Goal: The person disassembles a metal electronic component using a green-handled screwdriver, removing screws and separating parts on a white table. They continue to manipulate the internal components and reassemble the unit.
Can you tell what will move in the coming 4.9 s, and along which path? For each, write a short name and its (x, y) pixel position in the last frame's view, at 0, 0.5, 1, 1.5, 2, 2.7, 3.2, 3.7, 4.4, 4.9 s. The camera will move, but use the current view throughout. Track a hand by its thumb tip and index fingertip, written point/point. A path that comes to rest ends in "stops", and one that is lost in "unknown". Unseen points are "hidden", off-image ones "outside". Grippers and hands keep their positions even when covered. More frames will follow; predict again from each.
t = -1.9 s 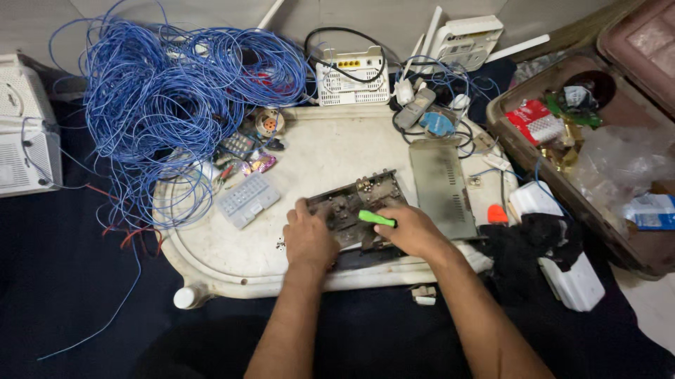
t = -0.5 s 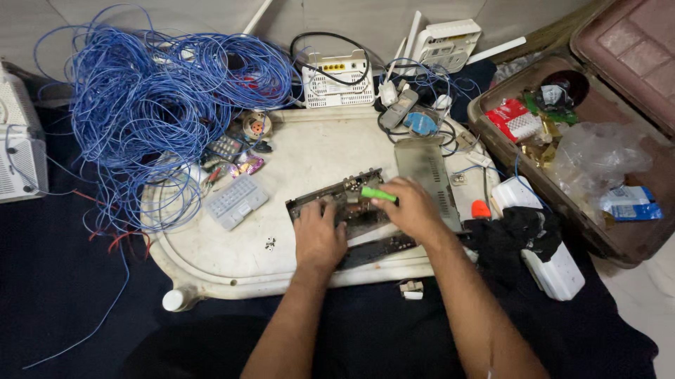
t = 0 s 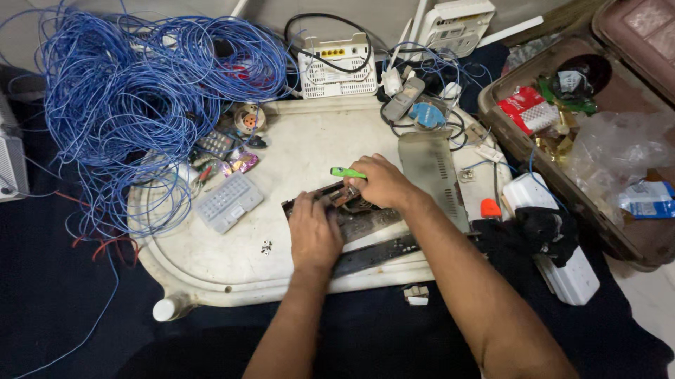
green-handled screwdriver: (351, 174) (371, 187) (417, 180) (402, 194) hidden hidden hidden hidden (387, 223) (387, 223)
long dark front panel: (377, 254) (376, 266) (371, 248) (378, 227) (377, 200) (374, 230) (365, 221) (360, 221) (402, 210) (413, 220)
bunch of small black buttons: hidden hidden hidden hidden hidden hidden hidden (370, 260) (370, 260) (339, 226)
left hand: (335, 214)/(326, 196) (367, 273)/(358, 248) (357, 249)/(349, 219) (363, 238)/(341, 208) (374, 225)/(353, 214) (320, 186)/(346, 184) (318, 189)/(333, 184) (315, 194)/(335, 180) (340, 195)/(356, 210) (378, 259)/(365, 255)
right hand: (352, 182)/(349, 180) (369, 193)/(371, 181) (417, 191)/(408, 196) (395, 201)/(400, 195) (385, 185)/(347, 190) (371, 187)/(355, 191) (349, 194)/(351, 179) (342, 223)/(348, 192) (379, 195)/(389, 169) (387, 193)/(394, 175)

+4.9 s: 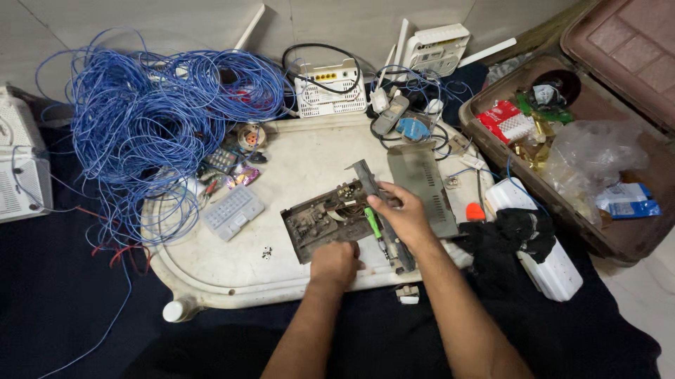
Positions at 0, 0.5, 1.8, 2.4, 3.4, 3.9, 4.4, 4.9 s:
green-handled screwdriver: (376, 230) (376, 230) (376, 230) (376, 230) (376, 230) (376, 230) (376, 214) (347, 209)
metal chassis with circuit board: (330, 219) (330, 219) (330, 219) (336, 203) (335, 204) (331, 205) (326, 210) (326, 209)
long dark front panel: (382, 216) (364, 207) (373, 170) (424, 181) (425, 174) (437, 173) (435, 178) (435, 178)
grey vented metal cover: (423, 187) (423, 187) (423, 187) (423, 187) (407, 168) (419, 166) (420, 183) (420, 183)
narrow brown circuit board strip: (351, 208) (351, 208) (351, 208) (351, 208) (351, 208) (351, 208) (351, 208) (361, 194)
bunch of small black buttons: (327, 232) (299, 203) hidden (281, 182) stops
left hand: (365, 263)/(354, 260) (295, 180)/(309, 186) (278, 178)/(284, 163) (342, 236)/(329, 192) (325, 231)/(318, 190) (324, 231)/(318, 191) (319, 235)/(309, 202) (311, 236)/(306, 208)
right hand: (370, 200)/(377, 185) (357, 181)/(356, 177) (380, 145)/(371, 146) (410, 163)/(426, 151) (397, 207)/(405, 187) (413, 197)/(415, 180) (374, 226)/(384, 222) (347, 224)/(349, 194)

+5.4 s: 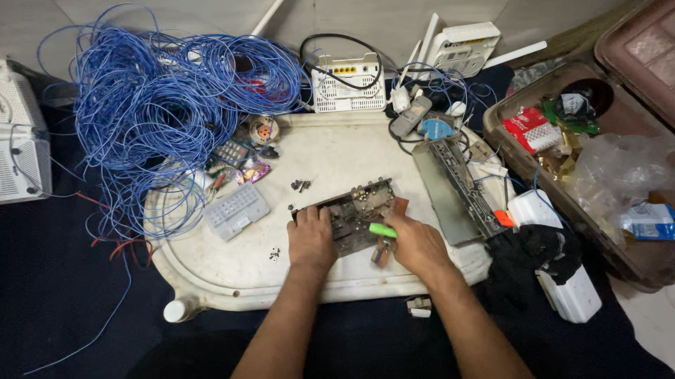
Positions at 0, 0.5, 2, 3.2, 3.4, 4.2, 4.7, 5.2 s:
green-handled screwdriver: (384, 231) (402, 229) (392, 217) (385, 226) (379, 228) (375, 230) (374, 229) (401, 208)
metal chassis with circuit board: (347, 218) (349, 216) (337, 226) (330, 237) stops
narrow brown circuit board strip: (389, 232) (384, 252) (348, 264) stops
left hand: (325, 240)/(322, 212) (336, 240)/(338, 210) (355, 252)/(357, 246) (361, 240)/(360, 234) (359, 243)/(361, 234) (362, 245)/(356, 232) (367, 244)/(355, 234) (373, 247)/(358, 234)
right hand: (391, 244)/(384, 218) (394, 242)/(407, 240) (380, 225)/(385, 229) (375, 237)/(381, 230) (370, 241)/(380, 232) (370, 239)/(375, 234) (372, 233)/(376, 231) (389, 210)/(385, 218)

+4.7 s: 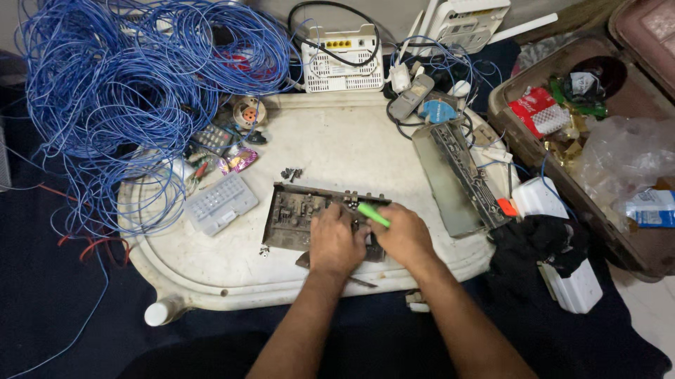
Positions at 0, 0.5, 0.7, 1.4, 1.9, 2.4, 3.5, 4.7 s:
green-handled screwdriver: (374, 216) (405, 194) (406, 192) (397, 190) (398, 189) (398, 189) (398, 189) (434, 178)
metal chassis with circuit board: (326, 222) (328, 222) (327, 223) (325, 223) (326, 222) (329, 224) (332, 218) (346, 200)
left hand: (366, 231)/(353, 220) (372, 234)/(356, 220) (372, 235)/(357, 222) (369, 231)/(355, 218) (374, 240)/(360, 217) (370, 233)/(359, 218) (329, 193)/(336, 184) (386, 206)/(366, 176)
right hand: (371, 219)/(376, 217) (390, 195)/(386, 202) (390, 194)/(386, 201) (395, 198)/(406, 201) (389, 215)/(393, 207) (382, 227)/(382, 211) (378, 218)/(381, 204) (425, 182)/(426, 182)

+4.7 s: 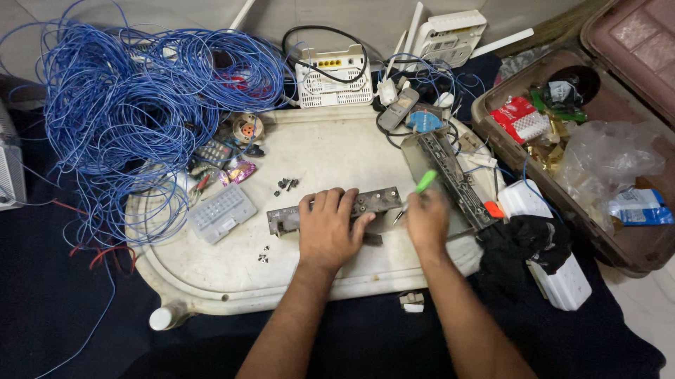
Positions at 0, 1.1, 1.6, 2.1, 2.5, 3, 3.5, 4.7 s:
green-handled screwdriver: (420, 189) (438, 181) (432, 179) (403, 192) (421, 188) (438, 183) (431, 188) (423, 179)
metal chassis with circuit board: (334, 212) (332, 211) (331, 210) (337, 206) (352, 201) (364, 208) stops
left hand: (372, 216)/(353, 188) (370, 214)/(350, 189) (370, 213)/(350, 188) (345, 216)/(328, 177) (309, 229)/(305, 202) (340, 234)/(337, 204) (336, 232)/(333, 203) (365, 220)/(355, 194)
right hand: (411, 193)/(412, 193) (426, 185)/(448, 171) (419, 185)/(443, 170) (391, 201)/(394, 185) (406, 188)/(413, 179) (430, 178)/(415, 185) (415, 185)/(411, 189) (404, 182)/(410, 179)

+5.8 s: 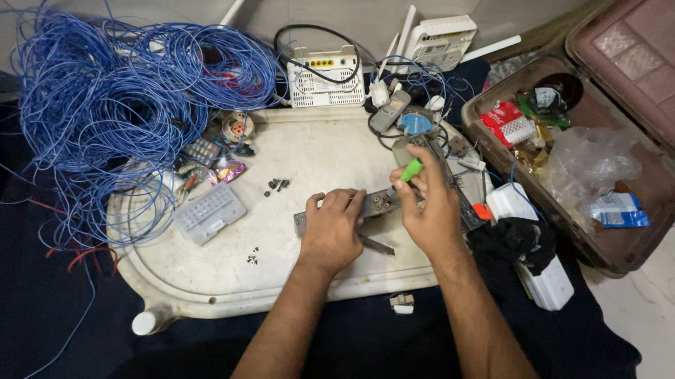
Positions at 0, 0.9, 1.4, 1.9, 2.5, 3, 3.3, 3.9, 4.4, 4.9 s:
left hand: (357, 222)/(363, 191) (372, 220)/(371, 191) stops
right hand: (398, 181)/(410, 149) (415, 176)/(420, 150) (402, 181)/(406, 151) (404, 176)/(412, 148) (410, 174)/(413, 148) (416, 174)/(422, 147) (406, 175)/(417, 151) (389, 177)/(396, 173) (404, 177)/(411, 149) (414, 175)/(415, 151)

